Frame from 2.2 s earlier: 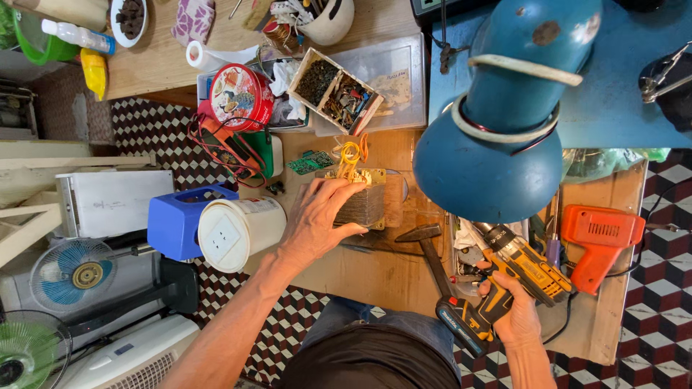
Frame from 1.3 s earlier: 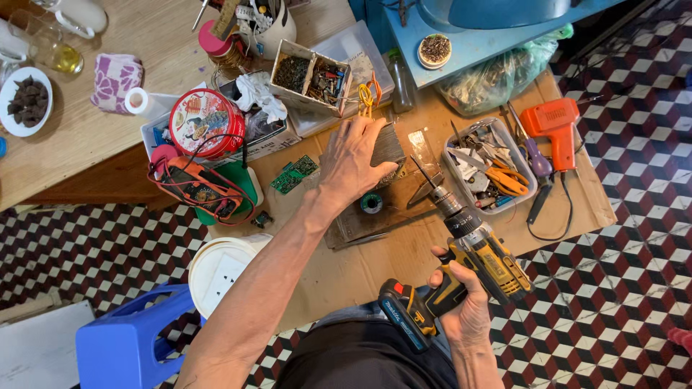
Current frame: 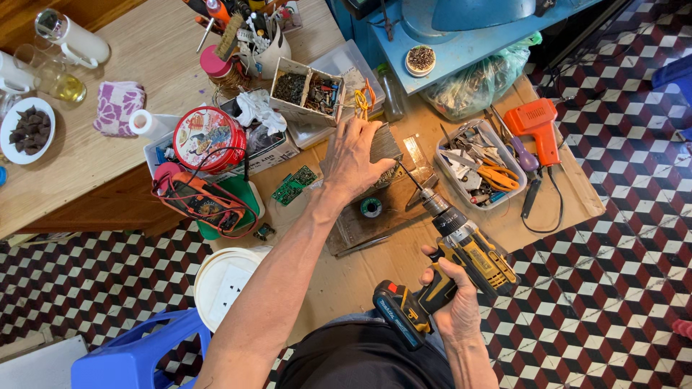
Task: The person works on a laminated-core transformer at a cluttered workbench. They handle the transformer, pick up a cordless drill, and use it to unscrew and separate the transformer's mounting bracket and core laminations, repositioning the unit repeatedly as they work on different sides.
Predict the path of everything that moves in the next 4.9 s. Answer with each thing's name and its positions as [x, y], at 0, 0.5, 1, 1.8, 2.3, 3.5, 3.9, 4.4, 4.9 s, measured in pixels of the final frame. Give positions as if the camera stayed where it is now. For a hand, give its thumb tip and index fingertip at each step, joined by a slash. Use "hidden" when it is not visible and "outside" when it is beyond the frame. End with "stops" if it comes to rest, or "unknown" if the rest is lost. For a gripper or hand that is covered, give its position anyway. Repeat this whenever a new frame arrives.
yellow and black cordless drill: [467, 255] [466, 255] [467, 255] [446, 257] [466, 254] [457, 261] [496, 272] [619, 252] [602, 154]
laminated-core transformer with yellow wires: [375, 150] [374, 150] [375, 149] [375, 149] [375, 148] [375, 152] [378, 153] [377, 151] [393, 147]
right hand: [444, 261]/[443, 242] [443, 261]/[443, 243] [444, 261]/[442, 243] [439, 257]/[427, 246] [438, 258]/[445, 243] [429, 259]/[432, 247] [463, 278]/[472, 257] [586, 249]/[595, 235] [581, 165]/[576, 153]

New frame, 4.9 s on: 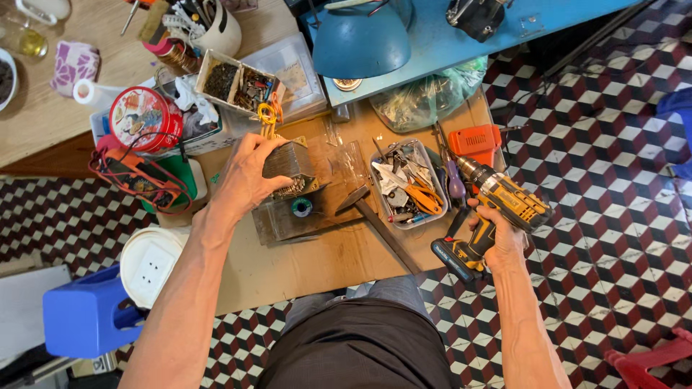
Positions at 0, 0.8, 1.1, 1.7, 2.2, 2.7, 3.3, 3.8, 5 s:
yellow and black cordless drill: [504, 202] [437, 176] stops
left hand: [289, 185]/[283, 141] [287, 184]/[279, 139] [284, 182]/[271, 140] [272, 185]/[264, 143] [271, 183]/[264, 142] [274, 183]/[267, 141] [275, 184]/[266, 143] [240, 209]/[232, 184] [243, 205]/[213, 160]
right hand: [481, 209]/[485, 195] [417, 193]/[416, 194] [387, 210]/[401, 198] [339, 184]/[365, 171] [348, 180]/[364, 171] [354, 179]/[365, 182] [358, 192]/[371, 184] [331, 221]/[341, 204] [260, 224]/[262, 220]

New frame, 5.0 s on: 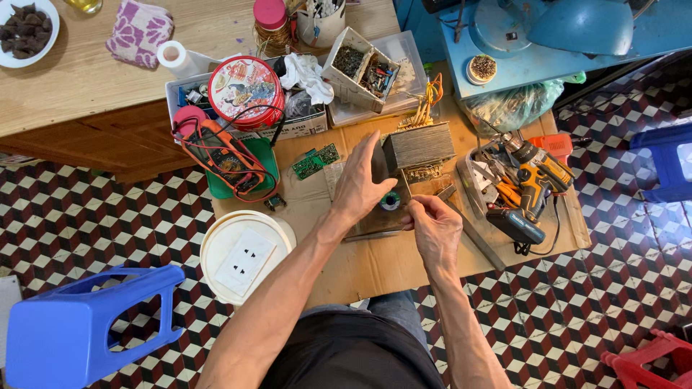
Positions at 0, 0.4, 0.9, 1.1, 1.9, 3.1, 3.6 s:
yellow and black cordless drill: [537, 172] [537, 172] [537, 172] [537, 172] [537, 172] [620, 256] [452, 283]
left hand: [395, 181]/[375, 132] [398, 174]/[389, 132] stops
right hand: [413, 202]/[409, 200] [417, 198]/[413, 196] [401, 181]/[409, 171] [403, 184]/[419, 175] [507, 208]/[505, 208] [575, 262]/[581, 239] [423, 284]/[436, 265]

